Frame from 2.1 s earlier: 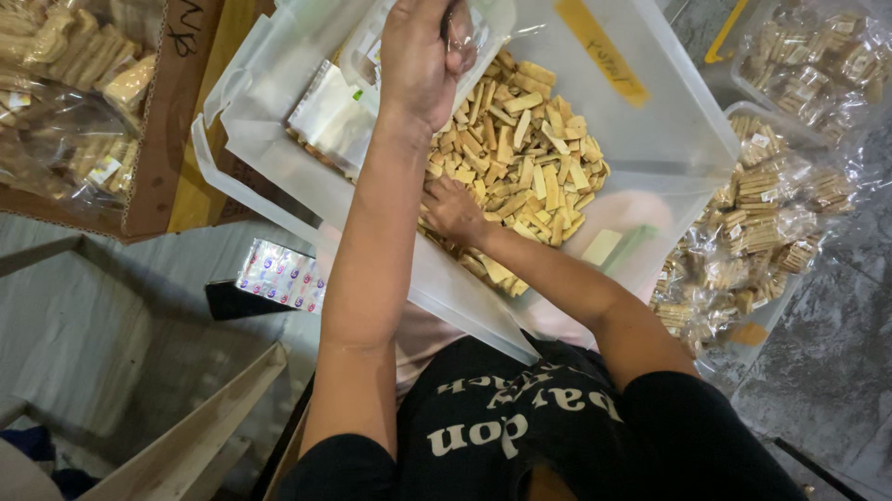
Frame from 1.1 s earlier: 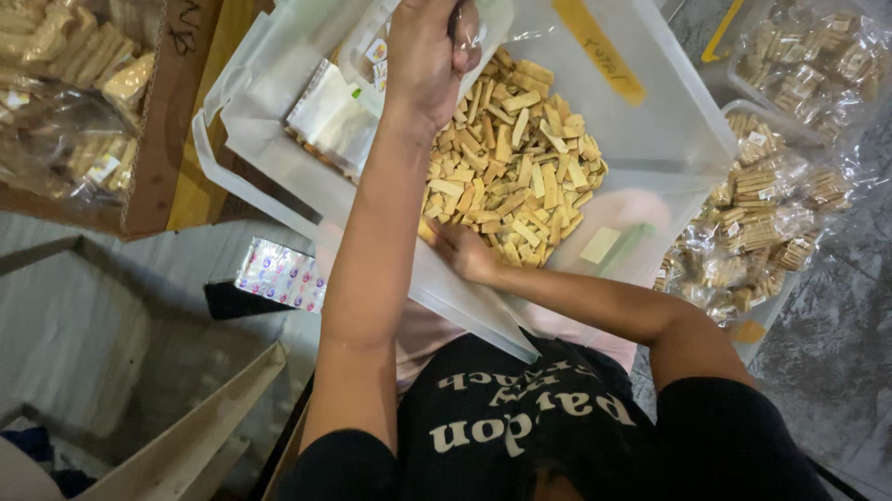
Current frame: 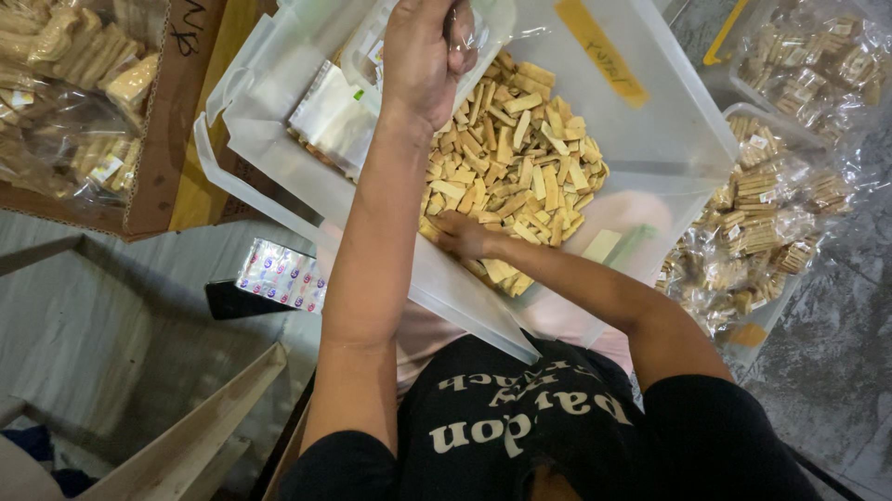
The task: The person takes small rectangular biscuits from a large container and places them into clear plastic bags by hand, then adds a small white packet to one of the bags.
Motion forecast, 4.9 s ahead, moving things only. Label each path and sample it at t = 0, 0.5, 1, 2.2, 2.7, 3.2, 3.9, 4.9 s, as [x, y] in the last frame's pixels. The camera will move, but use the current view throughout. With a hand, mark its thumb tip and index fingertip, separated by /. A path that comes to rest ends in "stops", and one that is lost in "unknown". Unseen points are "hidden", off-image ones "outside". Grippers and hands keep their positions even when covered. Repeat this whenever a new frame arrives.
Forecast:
clear plastic bag: [482, 31] [486, 16] [524, 36] [559, 42] [583, 48] [571, 55] [559, 69] [512, 43]
handful of rectangular biscuits: hidden [427, 235] [571, 82] [550, 70] [579, 54] [538, 43] [524, 59] [478, 20]
left hand: outside/[454, 16] outside [517, 16]/[540, 9] [560, 51]/[563, 41] [551, 53]/[568, 37] [577, 75]/[582, 45] [541, 35]/[567, 14] outside
right hand: [435, 237]/[434, 228] [433, 247]/[435, 234] [555, 105]/[599, 67] [543, 109]/[591, 45] [551, 104]/[619, 50] [545, 114]/[581, 50] [552, 97]/[587, 35] [471, 210]/[475, 192]

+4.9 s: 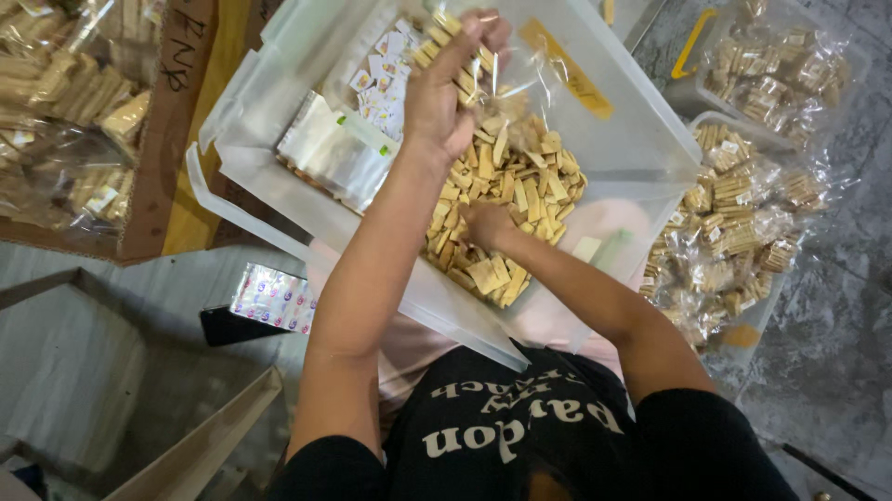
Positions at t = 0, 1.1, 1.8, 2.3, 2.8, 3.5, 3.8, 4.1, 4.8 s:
clear plastic bag: [485, 77] [491, 75] [509, 73] [519, 70] [572, 125] [553, 143] [543, 144] [541, 140] [535, 126]
handful of rectangular biscuits: [453, 58] [459, 71] [476, 82] [481, 84] [534, 141] [519, 162] [511, 162] [509, 160] [503, 146]
rectangular biscuit: hidden [534, 81] [491, 44] [499, 31] [560, 83] [527, 102] [521, 103] [519, 96] [506, 81]
left hand: [467, 36]/[479, 23] [451, 39]/[478, 13] [479, 57]/[496, 53] [482, 56]/[506, 43] [495, 139]/[522, 20] [533, 133]/[548, 43] [526, 137]/[551, 51] [525, 119]/[541, 43] [513, 96]/[514, 22]
right hand: [463, 233]/[466, 216] [529, 107]/[551, 96] [503, 71]/[528, 55] [506, 55]/[536, 53] [571, 119]/[582, 130] [536, 131]/[553, 140] [538, 129]/[557, 132] [542, 119]/[564, 123] [538, 131]/[536, 119]

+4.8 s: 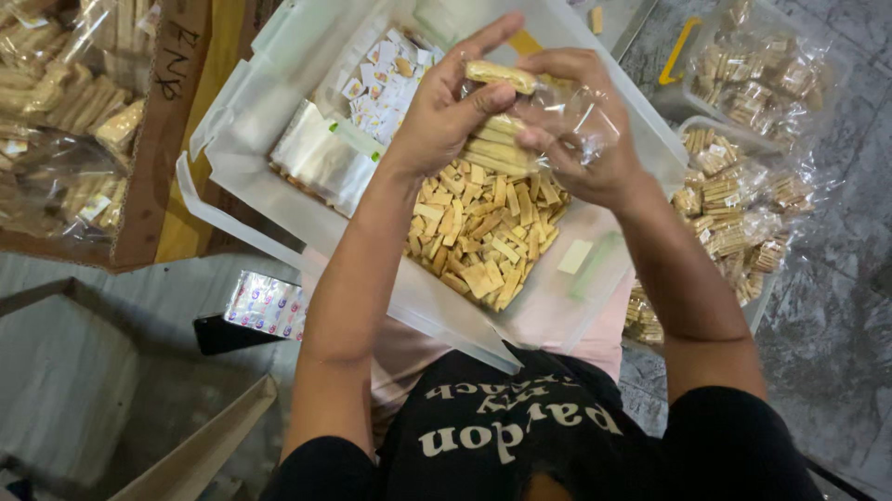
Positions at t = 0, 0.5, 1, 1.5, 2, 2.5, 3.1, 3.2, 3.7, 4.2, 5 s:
clear plastic bag: [530, 121] [517, 103] [521, 102] [527, 99] [534, 109] [541, 126] [540, 143] [538, 145] [533, 129] [519, 101] [542, 123]
handful of rectangular biscuits: [499, 142] [491, 123] [494, 121] [497, 120] [494, 129] [507, 146] [503, 157] [503, 159] [502, 143] [487, 119] [503, 135]
rectangular biscuit: [500, 77] [484, 58] [487, 58] [489, 54] [488, 61] [506, 77] [517, 98] [515, 99] [500, 85] [476, 59] [499, 72]
rectangular biscuit: hidden hidden hidden hidden [595, 120] [568, 111] [524, 132] [521, 133] [511, 118] [502, 85] [514, 103]
left hand: [508, 91]/[508, 19] [499, 73]/[482, 2] [500, 71]/[486, 4] [500, 69]/outside [496, 71]/outside [513, 89]/[532, 21] [524, 111]/[544, 52] [523, 109]/[542, 51] [509, 99]/[506, 22] [486, 71]/outside [503, 85]/[507, 17]
right hand: [533, 126]/[531, 114] [483, 282]/[482, 259] [502, 220]/[483, 197] [498, 203]/[496, 201] [602, 129]/[606, 112] [581, 142]/[611, 125] [546, 143]/[543, 124] [542, 142]/[536, 123] [567, 116]/[562, 104] [518, 193]/[520, 190] [679, 152]/[697, 149]

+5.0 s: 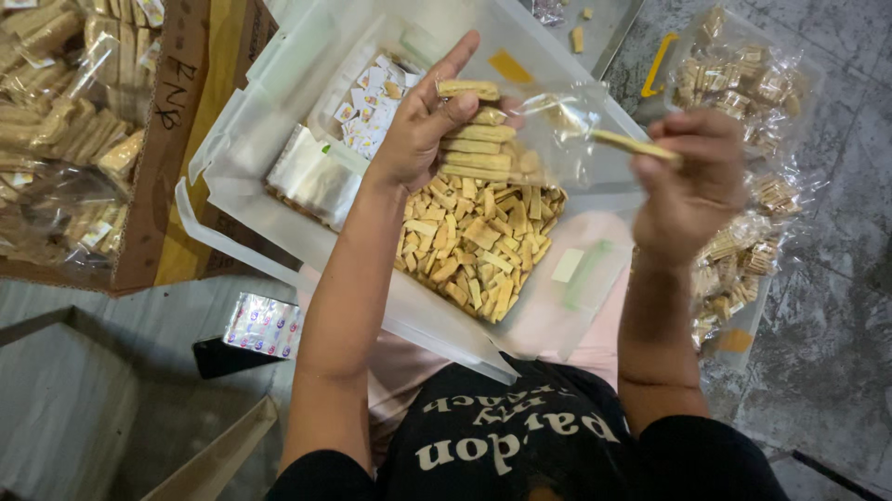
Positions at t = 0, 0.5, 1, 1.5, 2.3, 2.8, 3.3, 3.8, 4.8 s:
clear plastic bag: [513, 134] [525, 164] [518, 145] [495, 114] [488, 114] [493, 120] [514, 143] [506, 166] [507, 180]
handful of rectangular biscuits: [477, 147] [496, 177] [482, 160] [467, 131] [461, 133] [464, 140] [485, 159] [474, 177] [476, 197]
rectangular biscuit: [468, 89] [505, 120] [477, 102] [451, 71] [448, 73] [451, 81] [480, 99] [480, 118] [489, 135]
rectangular biscuit: [634, 145] [535, 151] [510, 126] [470, 96] [465, 99] [469, 106] [493, 128] hidden hidden
rectangular biscuit: hidden hidden hidden hidden hidden hidden [566, 132] [529, 151] [506, 162]
left hand: [470, 100]/[472, 38] [506, 131]/[512, 59] [488, 120]/[489, 53] [460, 84]/[447, 24] [453, 84]/[438, 17] [453, 89]/[448, 28] [483, 112]/[490, 38] [487, 131]/[489, 52] [500, 170]/[506, 67]
right hand: [643, 152]/[658, 148] [534, 156]/[556, 141] [593, 147]/[597, 130] [587, 140]/[587, 137] [474, 192]/[481, 187] [464, 173]/[462, 151] [581, 156]/[606, 140] [541, 169]/[558, 153] [512, 177]/[529, 163]

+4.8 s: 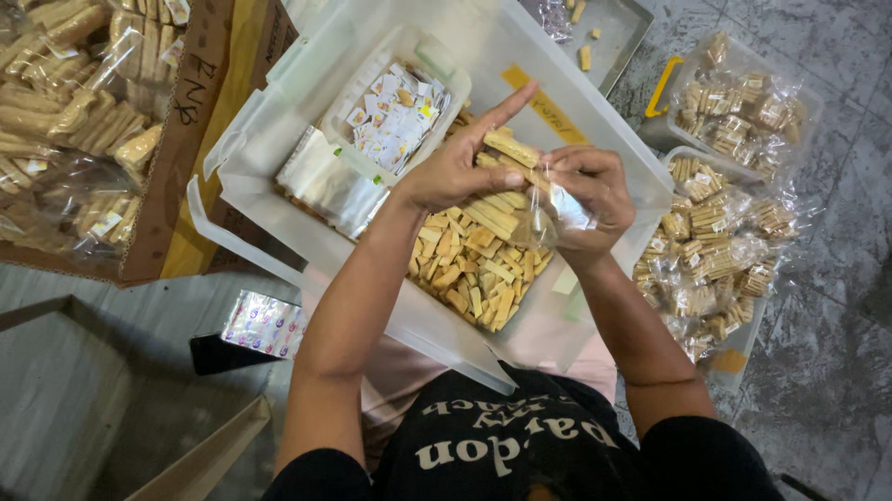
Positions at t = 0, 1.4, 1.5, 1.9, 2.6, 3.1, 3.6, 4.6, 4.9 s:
clear plastic bag: [527, 192] [544, 206] [543, 198] [410, 79] [387, 64] [435, 79] [463, 120] [479, 84] [489, 96]
handful of rectangular biscuits: [495, 206] [516, 221] [515, 216] [407, 94] [383, 74] [418, 102] [458, 138] [446, 98] [452, 107]
rectangular biscuit: [511, 147] [532, 172] [531, 166] hidden hidden hidden hidden hidden hidden
small white packet: hidden hidden hidden hidden hidden [499, 41] [471, 93] [593, 43] [589, 82]
left hand: [521, 182]/[531, 85] [543, 215]/[555, 103] [542, 207]/[549, 96] [382, 55]/[397, 6] [316, 29]/[332, 3] [400, 65]/[395, 48] [459, 83]/[459, 89] [426, 51]/[440, 41] [439, 62]/[444, 14]
right hand: [531, 189]/[550, 176] [549, 204]/[545, 179] [547, 193]/[543, 170] [552, 49]/[552, 50] [375, 84]/[374, 64] [508, 43]/[504, 38] [488, 81]/[477, 67] [611, 37]/[619, 27] [607, 85]/[617, 89]

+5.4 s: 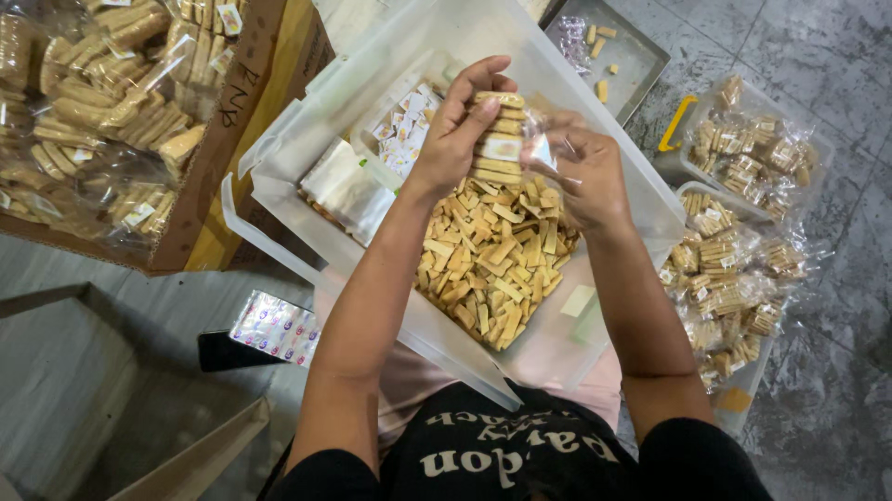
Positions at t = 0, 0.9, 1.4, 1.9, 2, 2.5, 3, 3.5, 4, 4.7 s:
clear plastic bag: [516, 139] [703, 186] hidden hidden hidden hidden hidden hidden hidden hidden
handful of rectangular biscuits: [498, 150] [691, 186] hidden hidden hidden hidden hidden hidden hidden hidden
small white packet: [500, 147] [688, 187] hidden hidden hidden hidden hidden hidden hidden hidden
clear plastic bag: hidden hidden hidden [421, 215] [417, 209] [450, 192] [504, 164] [396, 208] [394, 202] [387, 204]
left hand: [497, 104]/[506, 64] [422, 105]/[406, 66] [586, 171]/[589, 125] [814, 156]/[810, 154] [798, 150]/[791, 150] [753, 105]/[739, 114] [490, 184]/[502, 166] [396, 202]/[406, 201] [381, 204]/[396, 195] [381, 208]/[395, 207]
right hand: [525, 155]/[532, 145] [747, 192]/[736, 199] [639, 278]/[634, 274] [427, 230]/[433, 218] [415, 226]/[421, 214] [469, 214]/[462, 200] [555, 151]/[553, 145] [519, 175]/[522, 166] [476, 226]/[471, 221] [476, 225]/[471, 219]

